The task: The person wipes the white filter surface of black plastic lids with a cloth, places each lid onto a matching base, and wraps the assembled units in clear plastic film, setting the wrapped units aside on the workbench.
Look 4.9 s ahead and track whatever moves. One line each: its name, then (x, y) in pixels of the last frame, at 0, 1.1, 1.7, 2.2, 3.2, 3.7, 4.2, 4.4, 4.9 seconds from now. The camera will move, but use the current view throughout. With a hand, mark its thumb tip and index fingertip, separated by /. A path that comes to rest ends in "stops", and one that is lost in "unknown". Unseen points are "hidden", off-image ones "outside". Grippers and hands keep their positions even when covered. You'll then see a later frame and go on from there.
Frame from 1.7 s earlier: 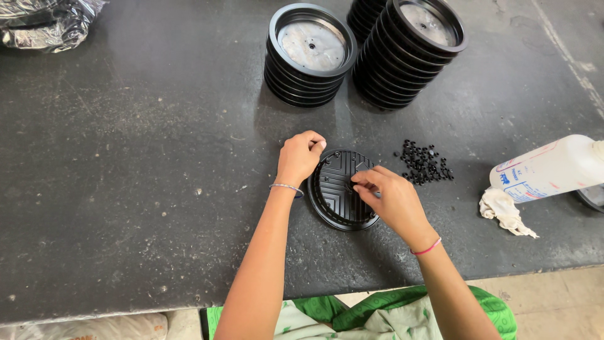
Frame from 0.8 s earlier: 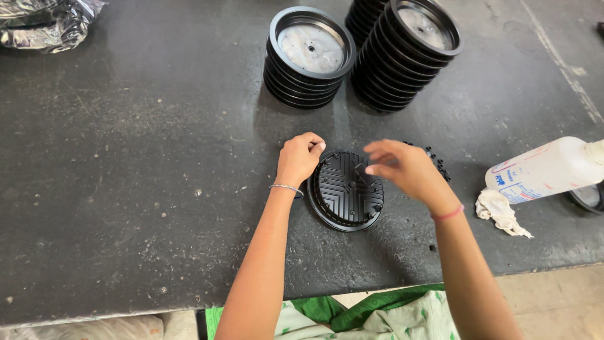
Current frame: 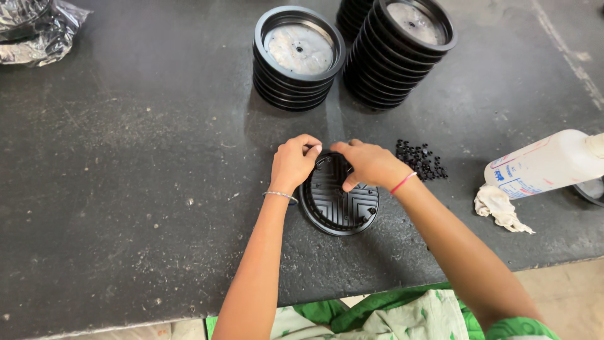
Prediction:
black round plastic lid: (340, 194) (333, 189) (338, 151) (297, 20) (290, 35) (286, 35) outside outside outside
short stack of black lids: (296, 62) (296, 62) (296, 62) (296, 62) (295, 61) (291, 60) (253, 23) (251, 17) (248, 17)
left hand: (318, 148)/(318, 145) (310, 146)/(310, 147) (340, 130)/(333, 130) (304, 57)/(305, 53) (304, 107)/(248, 71) (307, 95)/(244, 73) (266, 63)/(200, 40) (253, 58)/(195, 40) (211, 38)/(219, 50)
right hand: (350, 192)/(333, 149) (410, 201)/(417, 185) (411, 212)/(412, 203) (404, 208)/(404, 200) (401, 149)/(400, 143) (370, 137)/(368, 132) (367, 140)/(364, 133) (359, 140)/(356, 134) (358, 142)/(356, 136)

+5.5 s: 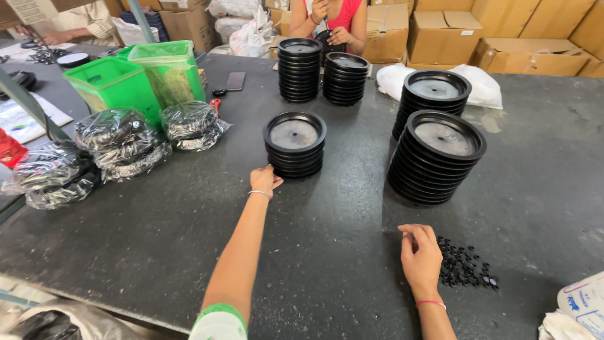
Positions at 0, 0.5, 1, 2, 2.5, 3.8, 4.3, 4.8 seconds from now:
tall stack of black lids: (435, 157) (435, 157) (423, 157) (343, 105) (336, 96) stops
tall stack of black lids: (431, 99) (431, 99) (431, 99) (431, 99) (431, 99) (388, 93) (384, 89) (386, 87)
left hand: (274, 156)/(279, 159) (384, 223)/(390, 209) (408, 201)/(441, 191) (356, 147)/(372, 135) (381, 147)/(379, 143) (398, 137)/(402, 127) (399, 145)/(398, 141) (293, 181)/(299, 175)
right hand: (404, 233)/(401, 228) (366, 247)/(363, 236) (359, 253)/(366, 234) (370, 257)/(365, 253) (370, 258)/(365, 254) (372, 263)/(369, 258) (372, 259)/(367, 255) (383, 248)/(379, 243)

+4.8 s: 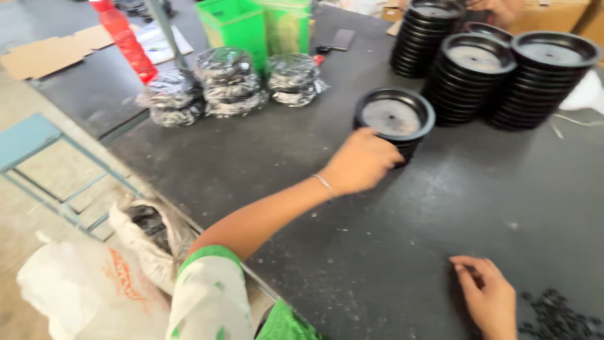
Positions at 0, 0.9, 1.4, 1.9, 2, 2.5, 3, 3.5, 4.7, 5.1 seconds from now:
set of black ribbed lids: (225, 66) (225, 66) (227, 69) (258, 99) (266, 106) (299, 132) (302, 138) (324, 131) (455, 279) (428, 300)
clear plastic bag: (225, 63) (225, 63) (227, 65) (258, 95) (266, 102) (299, 128) (303, 133) (325, 126) (458, 273) (430, 294)
plastic-wrapped pack of black lids: (230, 87) (230, 87) (232, 92) (264, 124) (272, 132) (304, 159) stops
plastic-wrapped pack of black lids: (234, 104) (233, 105) (239, 110) (269, 144) (277, 152) (308, 178) (310, 184) stops
left hand: (384, 165)/(392, 159) (255, 93)/(265, 97) (265, 119)/(267, 119) (299, 153)/(303, 156) (308, 161)/(312, 164) (339, 187)/(347, 192) (283, 118)/(275, 121) (312, 117)/(293, 100) (433, 248)/(417, 201) (408, 290)/(399, 225)
right hand: (460, 268)/(457, 260) (484, 280)/(482, 274) (473, 273)/(471, 265) (465, 262)/(461, 255) (463, 261)/(461, 254) (462, 256)/(459, 249) (461, 255)/(459, 248) (460, 252)/(459, 245) (433, 296)/(454, 236) (394, 319)/(436, 264)

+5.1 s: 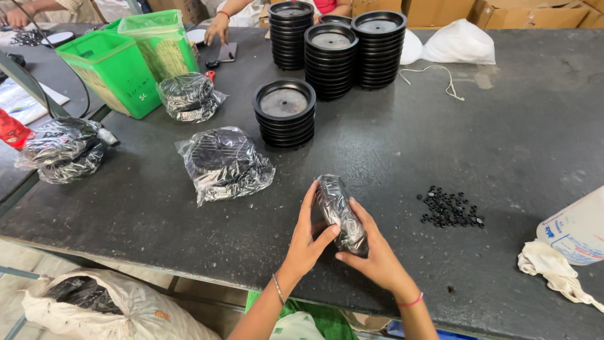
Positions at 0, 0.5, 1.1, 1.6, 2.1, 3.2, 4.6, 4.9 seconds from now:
set of black ribbed lids: (340, 215) (349, 225) (313, 215) (316, 221) (314, 220) (305, 228) (317, 236) (321, 238)
clear plastic bag: (339, 211) (338, 220) (290, 207) (294, 208) (288, 202) (289, 213) (315, 220) (320, 228)
left hand: (337, 226)/(316, 183) (331, 231)/(317, 197) (299, 216)/(291, 190) (297, 211)/(303, 208) (308, 211)/(307, 188) (289, 207)/(290, 207) (291, 202)/(285, 195) (283, 211)/(278, 211)
right hand: (340, 257)/(353, 201) (346, 239)/(369, 204) (336, 223)/(329, 197) (327, 200)/(331, 195) (330, 206)/(322, 186) (332, 237)/(334, 218) (342, 261)/(361, 212) (360, 245)/(361, 237)

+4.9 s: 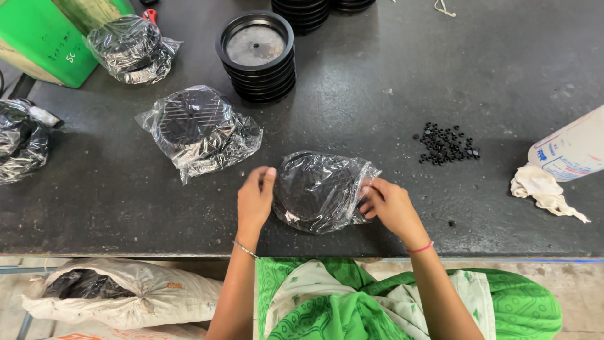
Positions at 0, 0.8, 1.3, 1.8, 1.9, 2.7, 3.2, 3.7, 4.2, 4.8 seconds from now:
set of black ribbed lids: (319, 192) (323, 187) (323, 195) (359, 169) (355, 153) (330, 125) stops
clear plastic bag: (326, 192) (300, 188) (305, 198) (270, 196) (270, 196) (275, 178) (310, 205) (322, 211) (329, 217) (272, 206)
plastic-wrapped pack of black lids: (192, 119) (192, 119) (192, 119) (192, 119) (192, 119) (192, 119) (202, 117) (228, 130) (289, 197) (259, 186)
left hand: (274, 171)/(269, 171) (238, 175)/(247, 176) (282, 185)/(276, 180) (230, 178)/(221, 177) (270, 190)/(249, 171) (310, 183)/(312, 164) (179, 109)/(156, 123) (204, 129)/(186, 122) (253, 177)/(245, 162) (268, 217)/(258, 179)
right hand: (359, 192)/(358, 183) (368, 192)/(364, 195) (360, 182)/(356, 183) (394, 178)/(392, 180) (391, 167)/(390, 169) (305, 208)/(299, 163) (325, 189)/(333, 188) (318, 194)/(326, 188) (316, 201)/(310, 181) (280, 200)/(268, 162)

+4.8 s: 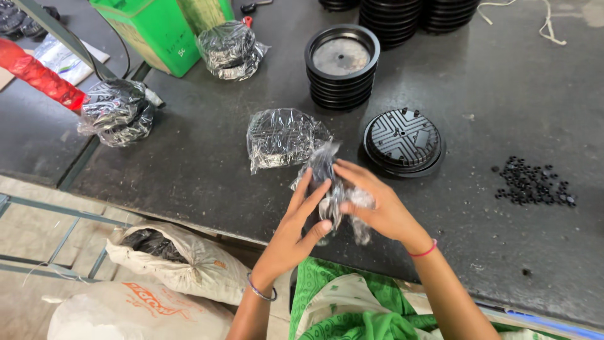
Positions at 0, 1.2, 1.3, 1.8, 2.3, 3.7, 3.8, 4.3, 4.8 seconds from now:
set of black ribbed lids: (404, 143) (404, 143) (404, 143) (404, 143) (404, 143) (422, 125) (433, 115) (451, 111) (451, 111)
clear plastic bag: (360, 210) (324, 195) (323, 193) (347, 199) (364, 201) (396, 174) (409, 166) (407, 208) (430, 214)
plastic-wrapped pack of black lids: (323, 189) (315, 174) (315, 174) (324, 174) (328, 169) (332, 181) (334, 182) (335, 188) (347, 186)
left hand: (329, 221)/(326, 182) (308, 199)/(311, 180) (306, 195)/(309, 183) (299, 177)/(299, 174) (327, 186)/(328, 183) (319, 164)/(318, 164) (322, 164)/(321, 163) (349, 157)/(346, 158) (363, 150)/(359, 150)
right hand: (341, 207)/(336, 168) (328, 195)/(330, 180) (327, 194)/(330, 180) (347, 195)/(350, 187) (348, 193)/(351, 186) (380, 162)/(391, 145) (392, 153)/(404, 137) (372, 191)/(381, 181) (384, 192)/(392, 184)

